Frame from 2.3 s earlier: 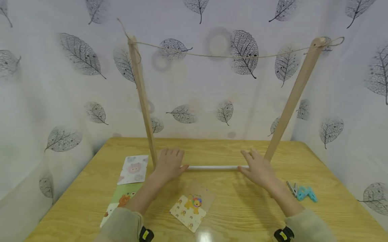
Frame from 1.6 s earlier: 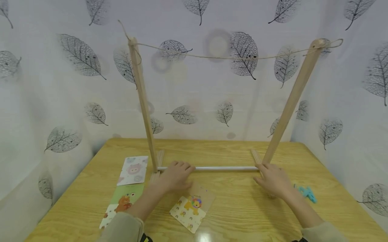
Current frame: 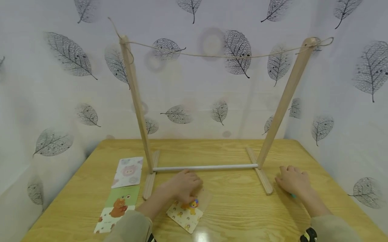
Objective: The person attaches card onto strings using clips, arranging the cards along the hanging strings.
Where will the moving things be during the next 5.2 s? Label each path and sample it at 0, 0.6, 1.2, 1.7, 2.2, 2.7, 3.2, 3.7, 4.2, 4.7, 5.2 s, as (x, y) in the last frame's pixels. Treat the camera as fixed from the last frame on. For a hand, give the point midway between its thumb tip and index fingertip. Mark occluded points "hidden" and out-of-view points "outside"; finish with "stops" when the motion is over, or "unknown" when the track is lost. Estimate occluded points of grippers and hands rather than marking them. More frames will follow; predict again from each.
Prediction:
brown and yellow lion card: (190, 209) (191, 208) (191, 207) (190, 201) (189, 196) (189, 188) (188, 183) (185, 178) (183, 173) (180, 163) (175, 151)
gray clip: hidden hidden hidden hidden hidden hidden (274, 169) (257, 163) (247, 155) (235, 142) (225, 129)
left hand: (199, 192) (199, 194) (195, 192) (195, 183) (194, 178) (192, 171) (190, 167) (185, 163) (183, 158) (177, 148) (172, 135)
right hand: (280, 175) (286, 178) (285, 176) (283, 174) (287, 174) (284, 172) (273, 172) (258, 166) (246, 162) (233, 148) (224, 135)

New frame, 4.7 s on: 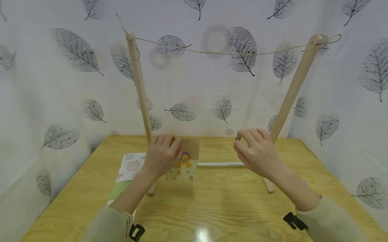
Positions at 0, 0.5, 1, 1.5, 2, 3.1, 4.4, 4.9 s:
brown and yellow lion card: (184, 159) (179, 147) (180, 135) (180, 125) (178, 118) (171, 98) (170, 85) (170, 84)
gray clip: (238, 139) (229, 126) (226, 115) (213, 98) (202, 84) (189, 60) (176, 44) (172, 48)
left hand: (181, 144) (176, 131) (176, 120) (175, 109) (172, 101) (164, 81) (166, 66) (165, 62)
right hand: (237, 145) (227, 133) (224, 121) (214, 102) (204, 88) (191, 64) (176, 44) (173, 45)

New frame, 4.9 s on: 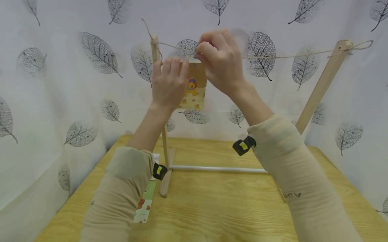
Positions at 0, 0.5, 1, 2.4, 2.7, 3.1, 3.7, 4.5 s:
left hand: (187, 65) (187, 59) (187, 59) (184, 61) (185, 63) (187, 66) (187, 70) (182, 92)
right hand: (197, 49) (197, 49) (196, 50) (196, 49) (197, 48) (196, 50) (199, 51) (213, 83)

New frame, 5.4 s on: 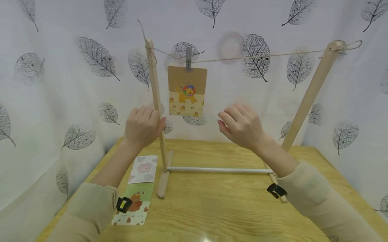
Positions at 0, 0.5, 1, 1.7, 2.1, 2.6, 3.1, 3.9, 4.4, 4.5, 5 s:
turquoise clip: hidden hidden hidden hidden (317, 203) (317, 203) (317, 203) (315, 196) (314, 195) (314, 193) (312, 192)
left hand: (157, 118) (151, 129) (147, 140) (146, 148) (146, 153) (146, 154) (148, 157) stops
right hand: (221, 117) (229, 130) (247, 142) (277, 157) (293, 163) (310, 179) (316, 192) (316, 196) (316, 197) (316, 197) (312, 191)

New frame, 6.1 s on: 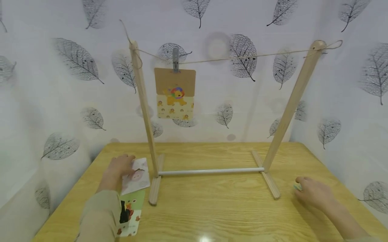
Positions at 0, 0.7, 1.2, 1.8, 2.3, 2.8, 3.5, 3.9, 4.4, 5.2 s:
white card with pink pig: (136, 176) (135, 173) (133, 170) (132, 167) (132, 164) (125, 160) (122, 159) (122, 158) (123, 158) (131, 164)
turquoise clip: (298, 187) (299, 187) (297, 185) (297, 183) (291, 180) (284, 176) (278, 171) (277, 169) (272, 166) (265, 161)
left hand: (132, 166) (131, 164) (129, 158) (128, 156) (125, 153) (118, 147) (114, 147) (116, 145) (116, 144) (123, 148)
right hand: (297, 186) (298, 185) (296, 186) (293, 185) (290, 182) (281, 175) (277, 172) (277, 169) (273, 167) (264, 161)

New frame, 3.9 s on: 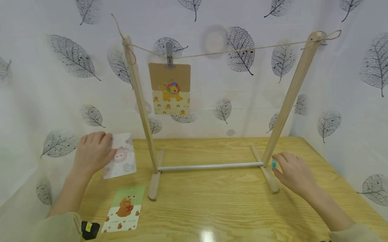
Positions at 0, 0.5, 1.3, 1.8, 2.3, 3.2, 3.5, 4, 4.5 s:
white card with pink pig: (119, 155) (119, 155) (127, 161) (133, 162) (140, 162) (158, 159) (162, 156) (171, 151) (178, 148)
turquoise clip: (274, 164) (270, 161) (262, 156) (256, 152) (253, 148) (253, 141) (254, 139) (254, 135) (252, 134)
left hand: (113, 142) (113, 141) (120, 145) (128, 146) (134, 146) (153, 142) (158, 139) (166, 134) (174, 133)
right hand: (275, 164) (270, 162) (262, 156) (256, 151) (254, 148) (254, 141) (255, 140) (255, 136) (253, 135)

